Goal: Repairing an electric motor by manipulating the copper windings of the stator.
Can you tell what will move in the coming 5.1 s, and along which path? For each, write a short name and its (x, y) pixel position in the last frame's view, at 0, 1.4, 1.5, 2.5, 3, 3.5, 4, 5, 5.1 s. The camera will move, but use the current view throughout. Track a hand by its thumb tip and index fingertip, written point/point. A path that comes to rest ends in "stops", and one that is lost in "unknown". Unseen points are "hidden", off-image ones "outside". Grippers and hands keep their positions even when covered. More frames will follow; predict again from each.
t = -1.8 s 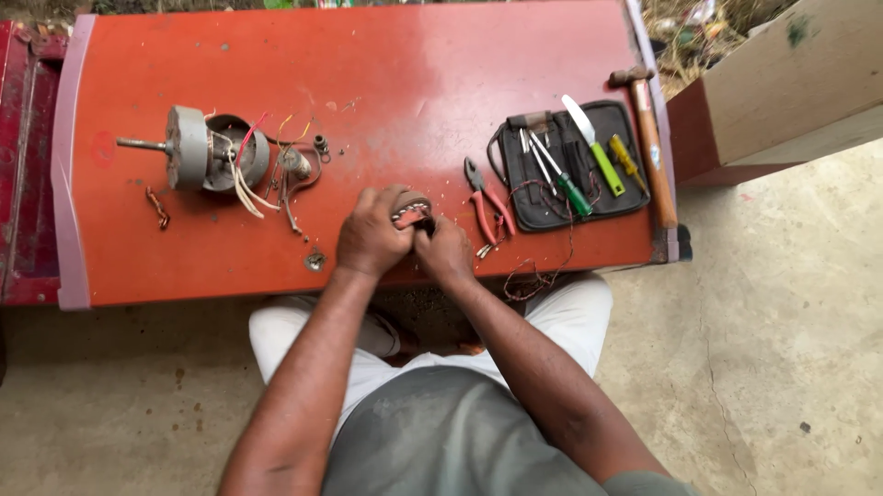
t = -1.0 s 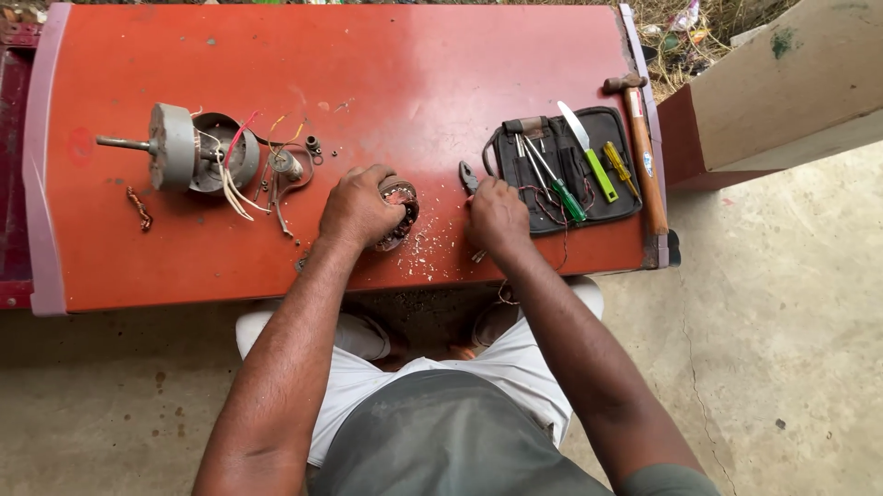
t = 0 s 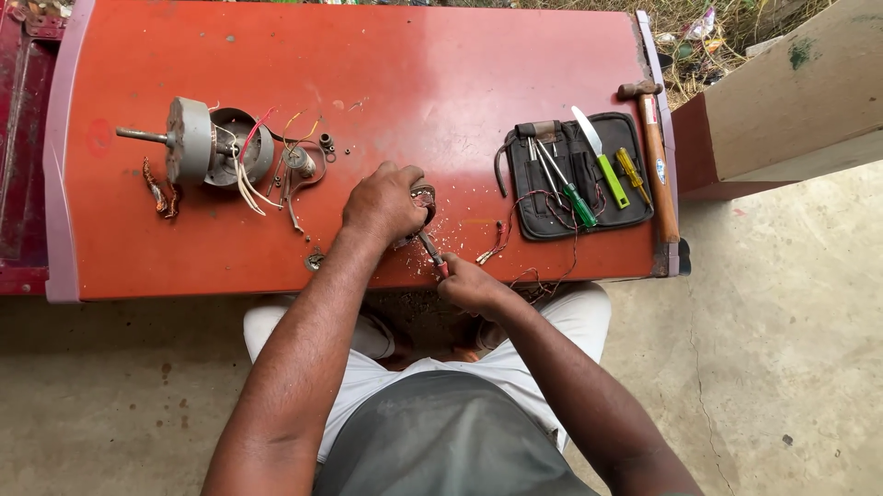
round stator with copper windings: (414, 214) (422, 180) (423, 180) (407, 190) (413, 200) (416, 200) (426, 184) (433, 216) (433, 214)
red-handled pliers: (433, 254) (443, 227) (441, 233) (430, 224) (432, 237) (437, 240) (444, 232) (452, 254) (452, 252)
left hand: (422, 205)/(417, 178) (427, 188)/(415, 160) (423, 189)/(410, 156) (434, 188)/(406, 158) (436, 198)/(412, 168) (438, 202)/(415, 168) (447, 193)/(421, 169) (459, 211)/(432, 179) (459, 206)/(434, 179)
right hand: (447, 291)/(438, 263) (444, 248)/(445, 236) (441, 252)/(443, 240) (434, 244)/(444, 236) (439, 256)/(448, 246) (445, 258)/(452, 247) (441, 261)/(446, 246) (462, 276)/(461, 252) (461, 282)/(461, 250)

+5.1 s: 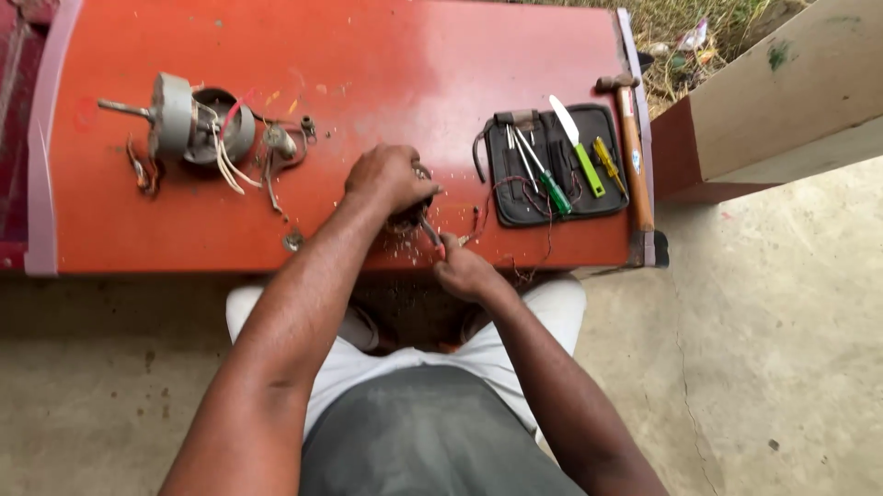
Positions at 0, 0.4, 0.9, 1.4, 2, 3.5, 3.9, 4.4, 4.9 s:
round stator with copper windings: (414, 201) (427, 199) (425, 214) hidden hidden (370, 209) (375, 206) stops
red-handled pliers: (435, 241) (436, 247) (453, 241) (451, 235) (447, 236) (402, 205) (405, 223) (399, 240) (383, 242)
left hand: (439, 193)/(415, 168) (443, 202)/(423, 180) (444, 201)/(424, 178) (447, 201)/(424, 180) (446, 200)/(423, 176) (381, 162)/(362, 167) (384, 169)/(357, 171) (383, 176)/(366, 174) (377, 164)/(357, 186)
right hand: (443, 271)/(444, 240) (437, 273)/(431, 257) (466, 263)/(469, 250) (465, 255)/(468, 249) (454, 251)/(462, 249) (415, 227)/(433, 212) (403, 252)/(424, 229) (394, 264)/(402, 243) (395, 254)/(376, 242)

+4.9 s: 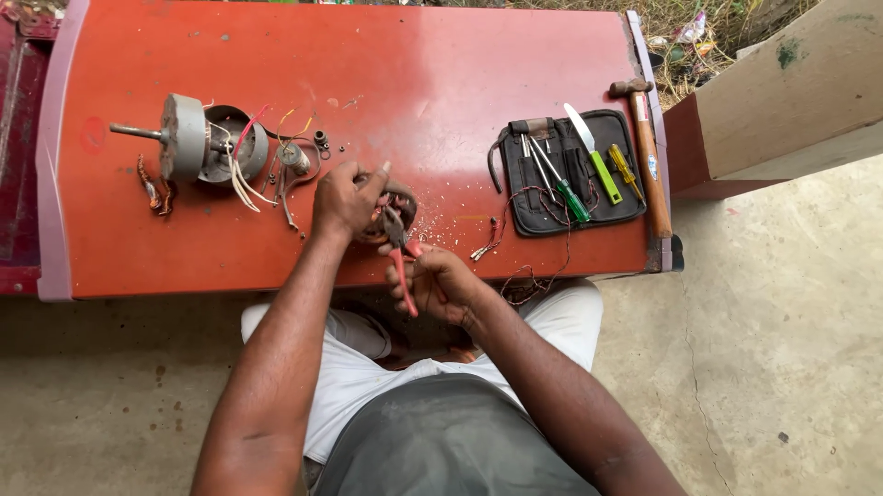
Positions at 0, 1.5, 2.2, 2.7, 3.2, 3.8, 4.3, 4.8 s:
round stator with copper windings: (389, 211) (410, 197) (413, 198) (412, 196) (400, 189) (399, 212) (374, 222) (374, 222)
red-handled pliers: (400, 251) (432, 226) (444, 230) (453, 231) (446, 221) (434, 204) stops
thin copper wire strand: hidden hidden hidden hidden hidden hidden (402, 227) (384, 221)
left hand: (389, 171)/(367, 193) (407, 156)/(398, 178) (413, 153)/(398, 179) (406, 153)/(396, 181) (376, 148)/(376, 179) (367, 165)/(371, 191) (353, 183)/(349, 195) (370, 229)/(374, 225)
right hand: (411, 263)/(391, 250) (464, 250)/(463, 242) (478, 255)/(460, 218) (474, 260)/(464, 224) (421, 212)/(433, 193) (428, 225)/(424, 217) (416, 227)/(412, 216) (399, 219)/(395, 212)

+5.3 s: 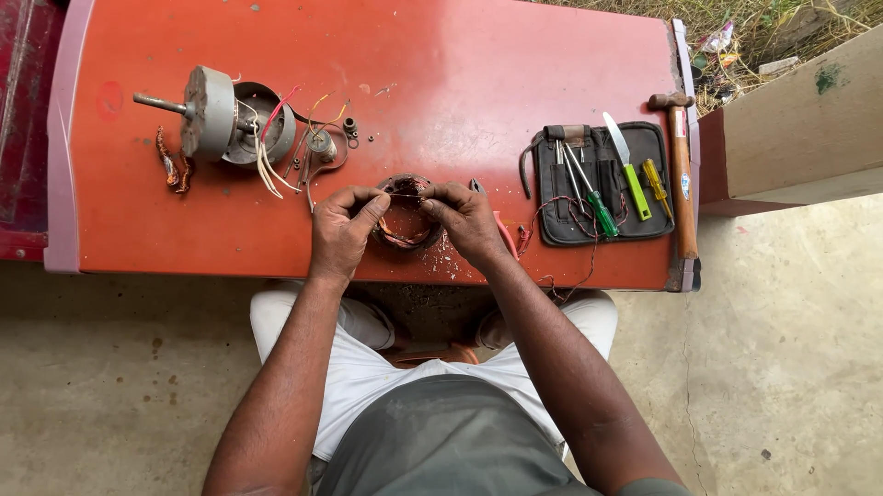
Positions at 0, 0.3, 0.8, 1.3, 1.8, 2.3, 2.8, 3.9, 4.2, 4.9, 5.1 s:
thin copper wire strand: (404, 196) (416, 212) (412, 201) (417, 200) (409, 202) (406, 199) (410, 198) hidden hidden hidden (402, 197)
left hand: (384, 200)/(386, 199) (408, 222)/(408, 216) (399, 217)/(381, 181) (408, 199)/(411, 194) (386, 174)/(394, 182) (357, 177)/(363, 186) (280, 177)/(304, 192) (409, 216)/(398, 183) (409, 230)/(371, 208) (414, 200)/(410, 182) (388, 186)/(402, 188)

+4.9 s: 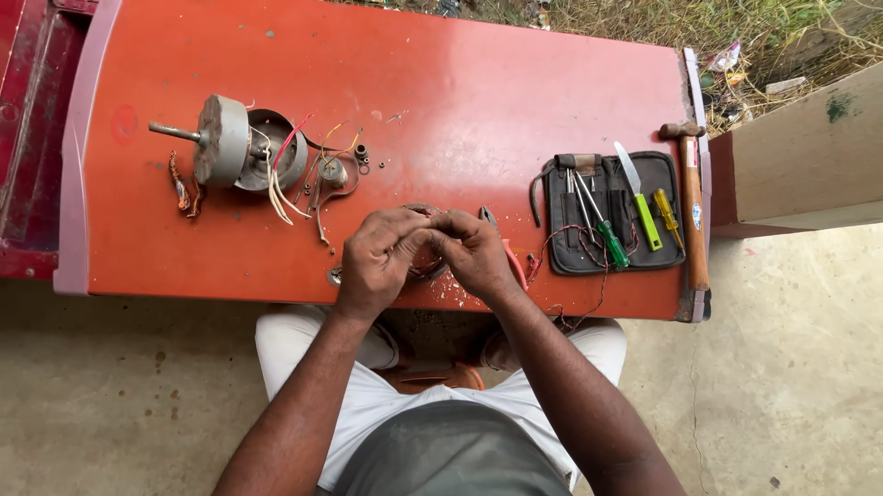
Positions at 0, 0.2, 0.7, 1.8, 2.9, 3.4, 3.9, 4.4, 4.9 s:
thin copper wire strand: hidden (414, 225) hidden (436, 286) hidden hidden hidden hidden hidden
left hand: (427, 231)/(424, 214) (400, 215)/(414, 217) (405, 228)/(415, 240) (422, 277)/(436, 277) (401, 260)/(385, 238) (403, 258)/(386, 232) stops
right hand: (429, 233)/(425, 227) (425, 233)/(423, 226) (426, 214)/(427, 213) (443, 298)/(439, 290) outside/(604, 429) (452, 257)/(457, 237) stops

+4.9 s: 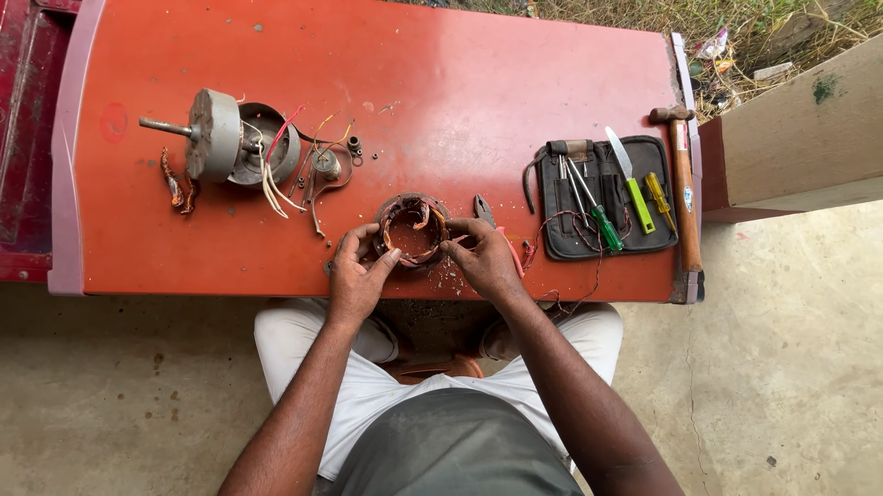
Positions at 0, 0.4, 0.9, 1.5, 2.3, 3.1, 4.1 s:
left hand: (395, 252)/(379, 227) (395, 254)/(378, 229) (396, 255)/(380, 231) (395, 255)/(378, 230) (449, 279)/(450, 266) (444, 272)/(448, 266) (410, 260)/(384, 209)
right hand: (444, 245)/(447, 225) (495, 265)/(493, 239) (529, 318)/(523, 320) (466, 245)/(456, 239) (450, 271)/(437, 272) (446, 280)/(432, 279) (474, 274)/(465, 266)

